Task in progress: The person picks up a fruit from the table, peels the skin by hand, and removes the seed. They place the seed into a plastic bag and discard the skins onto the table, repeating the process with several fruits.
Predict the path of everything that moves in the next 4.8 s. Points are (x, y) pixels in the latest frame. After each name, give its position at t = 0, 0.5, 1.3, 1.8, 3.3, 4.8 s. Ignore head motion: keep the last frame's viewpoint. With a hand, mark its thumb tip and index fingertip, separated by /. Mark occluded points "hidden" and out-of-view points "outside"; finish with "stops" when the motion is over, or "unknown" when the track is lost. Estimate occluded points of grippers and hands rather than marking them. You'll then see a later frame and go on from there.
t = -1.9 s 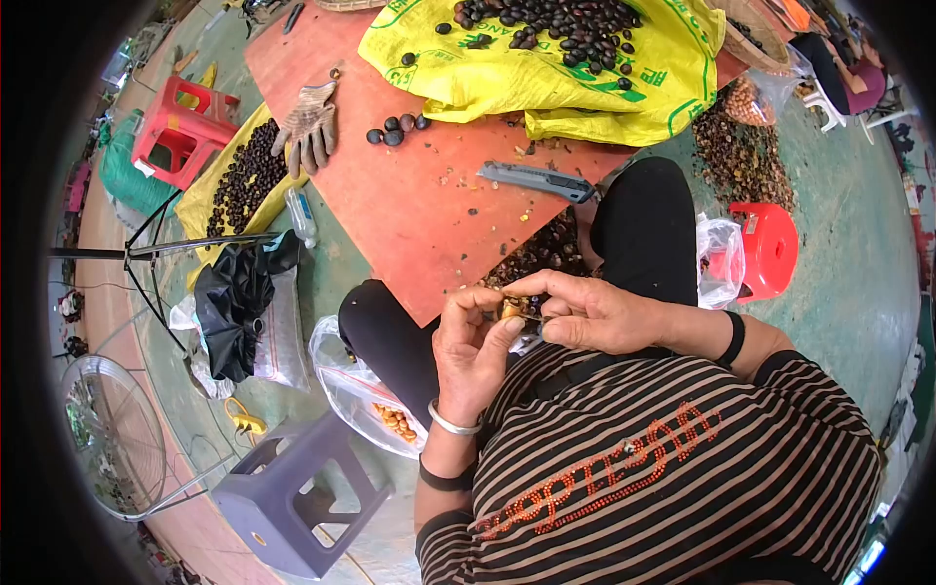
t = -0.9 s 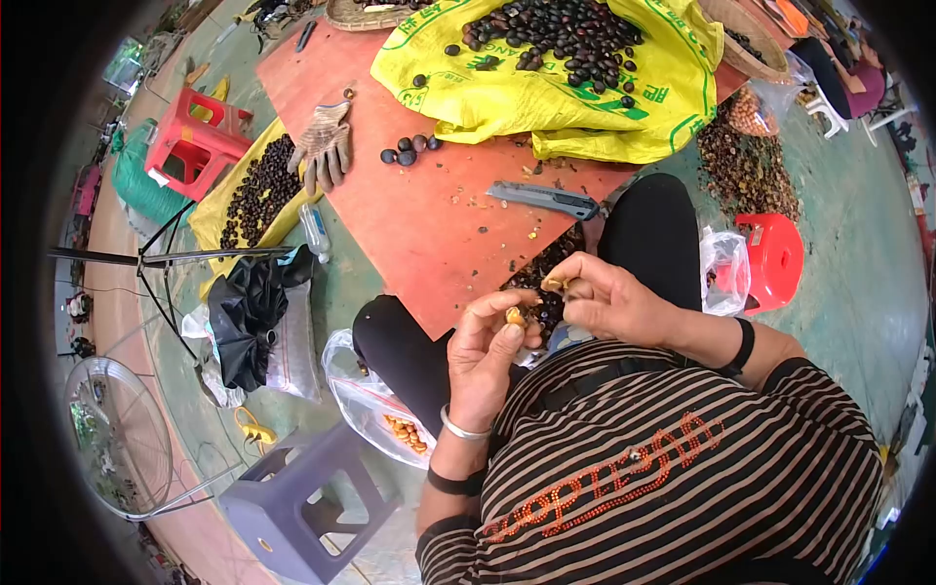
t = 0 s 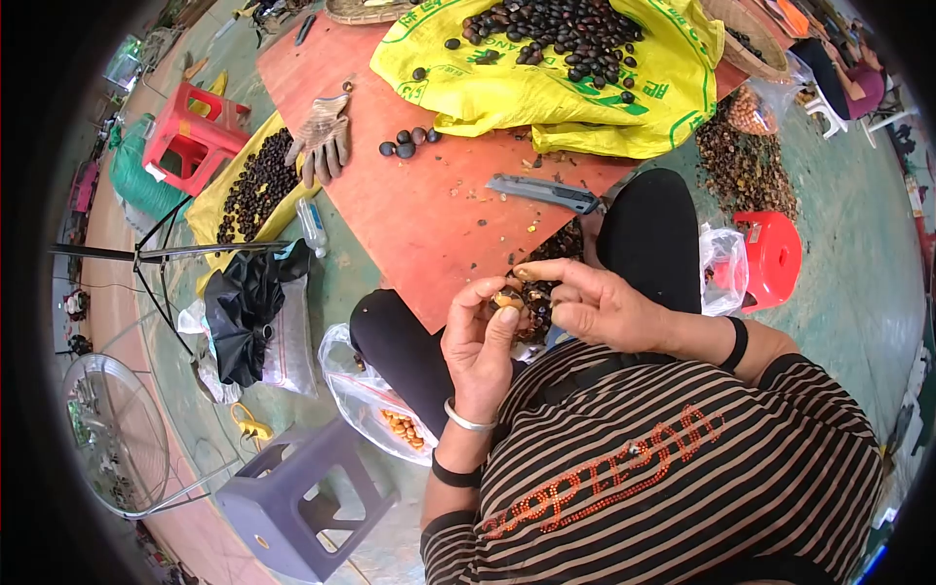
left hand: (515, 310)/(502, 283) (522, 314)/(498, 288) (519, 319)/(503, 308) (512, 317)/(500, 295) (523, 301)/(509, 294) (530, 316)/(509, 298)
right hand: (557, 317)/(523, 276) (549, 329)/(514, 291) (544, 323)/(515, 306) (547, 335)/(520, 290) (550, 313)/(527, 286) (553, 331)/(521, 299)

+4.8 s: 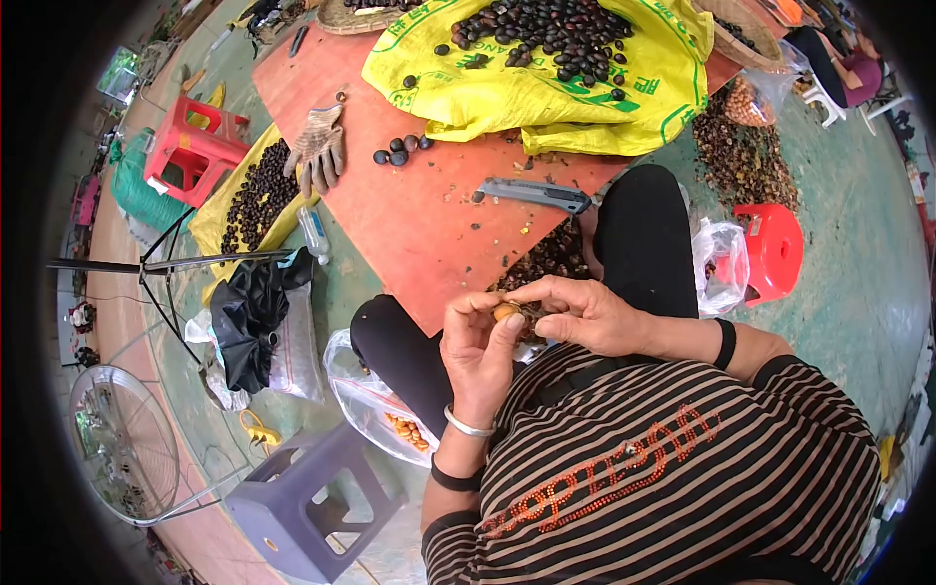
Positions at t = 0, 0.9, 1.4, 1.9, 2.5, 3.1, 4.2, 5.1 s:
peeled orange fruit: (506, 312) (502, 309) (480, 311) hidden hidden hidden hidden hidden
dark-skinned round fruit: (399, 156) (399, 156) (399, 156) (399, 156) (399, 159) (484, 254) (496, 302) (424, 272)
blue-grey utility knife: (535, 193) (535, 193) (535, 193) (535, 193) (535, 193) (535, 193) (535, 193) (516, 220)
left hand: (519, 318)/(498, 301) (513, 310)/(499, 296) (466, 289)/(480, 286) (393, 164)/(383, 156) (411, 164)/(397, 152) (465, 256)/(477, 229) (490, 301)/(489, 282) (439, 273)/(426, 263)
right hand: (542, 333)/(510, 302) (535, 324)/(509, 299) (565, 291)/(542, 260) (553, 274)/(537, 264) (553, 279)/(535, 267) (537, 284)/(496, 236) (536, 307)/(500, 278) (522, 235)/(517, 205)

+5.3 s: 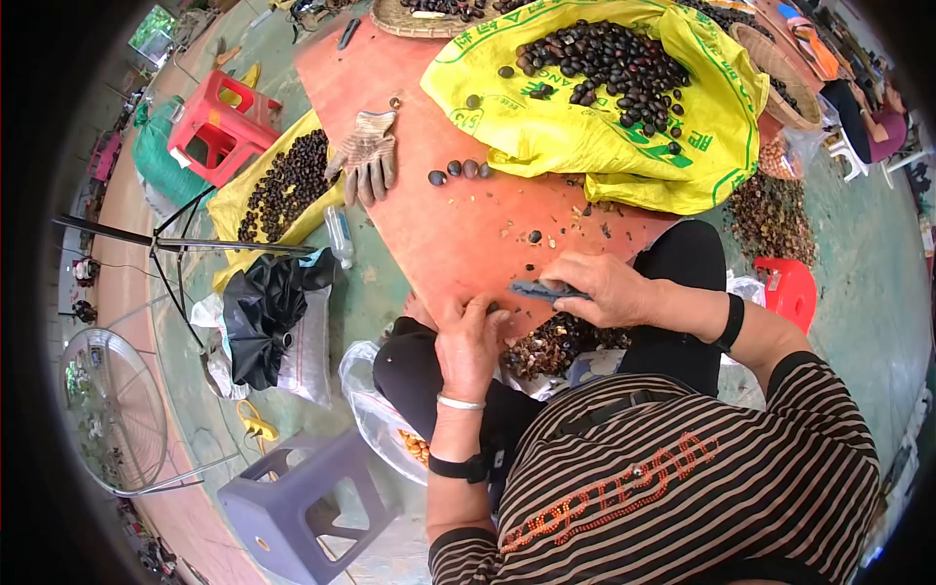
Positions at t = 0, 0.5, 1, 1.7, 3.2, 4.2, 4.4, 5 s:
dark-skinned round fruit: (490, 309) (481, 310) (484, 309) (542, 318) (553, 359) (570, 354) (582, 362) (584, 349)
blue-grey utility knife: (557, 292) (530, 301) (525, 307) (588, 214) stops
left hand: (500, 311)/(488, 296) (491, 314)/(477, 299) (488, 312)/(480, 305) (536, 321)/(529, 306) (549, 361)/(550, 341) (580, 353)/(573, 338) (590, 363)/(586, 348) (589, 362)/(575, 328)
right hand: (565, 306)/(557, 282) (542, 314)/(529, 295) (553, 309)/(541, 297) (586, 323)/(555, 286) (605, 374)/(577, 331) (601, 379)/(579, 337) (606, 335)/(586, 306) (619, 385)/(587, 326)

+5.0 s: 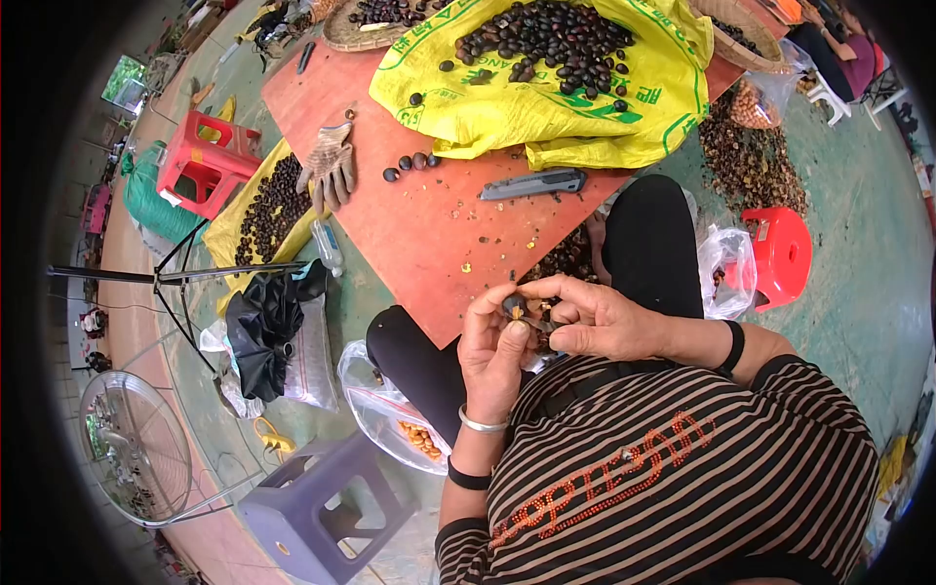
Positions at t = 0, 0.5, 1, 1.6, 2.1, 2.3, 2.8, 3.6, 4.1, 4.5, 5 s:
peeled orange fruit: hidden (501, 336) (502, 331) (506, 331) hidden hidden hidden (521, 334) (510, 328) stops
dark-skinned round fruit: (515, 307) (513, 317) (514, 312) (523, 312) (526, 315) (527, 314) (524, 306) (542, 317) (529, 311) (534, 310) (538, 315)
left hand: (521, 319)/(507, 289) (540, 330)/(499, 306) (528, 324)/(501, 304) (533, 326)/(504, 309) (526, 323)/(517, 301) (532, 326)/(522, 306) (532, 312)/(514, 290) (547, 323)/(533, 302) (534, 316)/(519, 295) (540, 315)/(527, 300) (539, 322)/(532, 307)
right hand: (552, 339)/(520, 286) (561, 339)/(519, 304) (558, 329)/(515, 295) (558, 312)/(523, 296) (571, 321)/(525, 294) (560, 313)/(528, 292) (556, 325)/(532, 279) (570, 296)/(542, 266) (568, 331)/(537, 286) (568, 325)/(539, 295) (565, 305)/(542, 297)

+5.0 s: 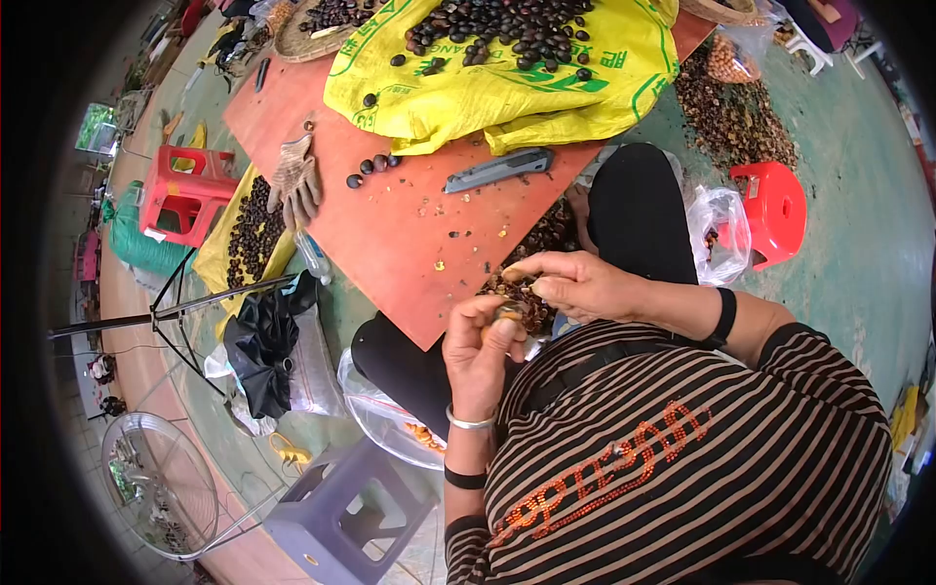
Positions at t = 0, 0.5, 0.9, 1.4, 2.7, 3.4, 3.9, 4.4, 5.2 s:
dark-skinned round fruit: (509, 313) (494, 318) (512, 335) (489, 316) (491, 317) (499, 314) (507, 316) (502, 321) (502, 323)
small metal peeling blade: hidden hidden hidden (516, 328) (531, 323) (539, 310) (545, 302) (536, 322) (522, 317)
left hand: (511, 320)/(502, 304) (505, 321)/(488, 304) (523, 343)/(500, 327) (487, 326)/(480, 291) (486, 325)/(482, 308) (495, 319)/(493, 302) (515, 330)/(501, 300) (508, 328)/(496, 304) (511, 330)/(494, 313)
right hand: (538, 297)/(515, 290) (534, 332)/(497, 301) (531, 309)/(509, 288) (529, 347)/(493, 306) (546, 341)/(509, 297) (531, 327)/(506, 301) (557, 318)/(537, 293) (545, 338)/(512, 299) (536, 329)/(504, 307)

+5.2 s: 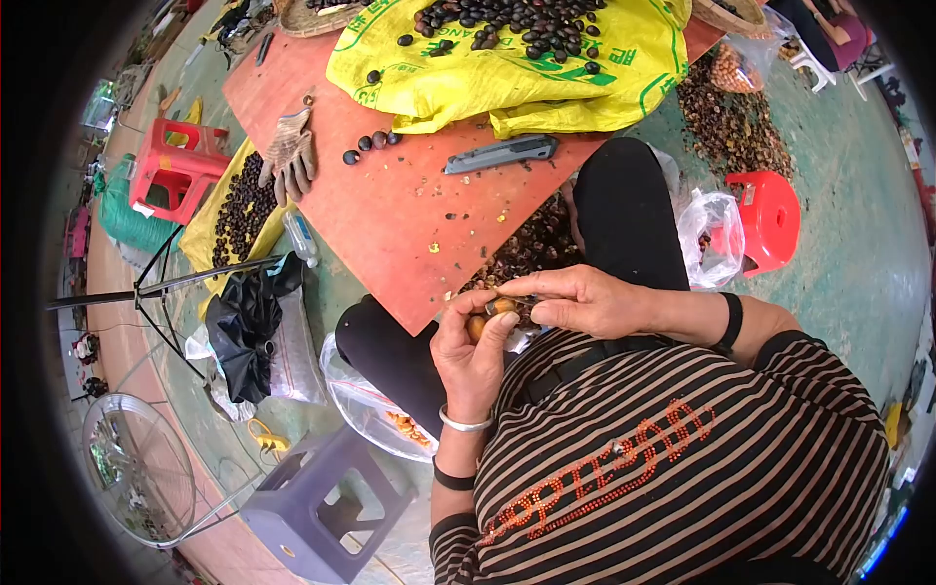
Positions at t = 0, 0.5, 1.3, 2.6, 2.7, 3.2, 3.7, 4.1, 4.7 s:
peeled orange fruit: (477, 326) (483, 317) (497, 315) (476, 327) (477, 327) (472, 322) (464, 319) (413, 366) (355, 418)
dark-skinned round fruit: (500, 307) (507, 298) (518, 301) (495, 311) (496, 311) (492, 305) (479, 307) (410, 355) (336, 408)
small metal peeling blade: (522, 301) (533, 299) (537, 309) (521, 305) (519, 304) (512, 295) (501, 298) hidden hidden
left hand: (509, 315)/(493, 297) (511, 309)/(500, 286) (523, 307)/(502, 283) (508, 310)/(487, 298) (510, 309)/(488, 300) (497, 308)/(486, 296) (498, 303)/(476, 294) (476, 296)/(470, 293) (317, 409)/(329, 399)
right hand: (536, 315)/(503, 290) (543, 313)/(505, 282) (545, 315)/(515, 291) (535, 320)/(505, 293) (534, 317)/(505, 292) (526, 295)/(499, 292) (517, 307)/(493, 298) (509, 294)/(488, 291) (528, 280)/(516, 263)

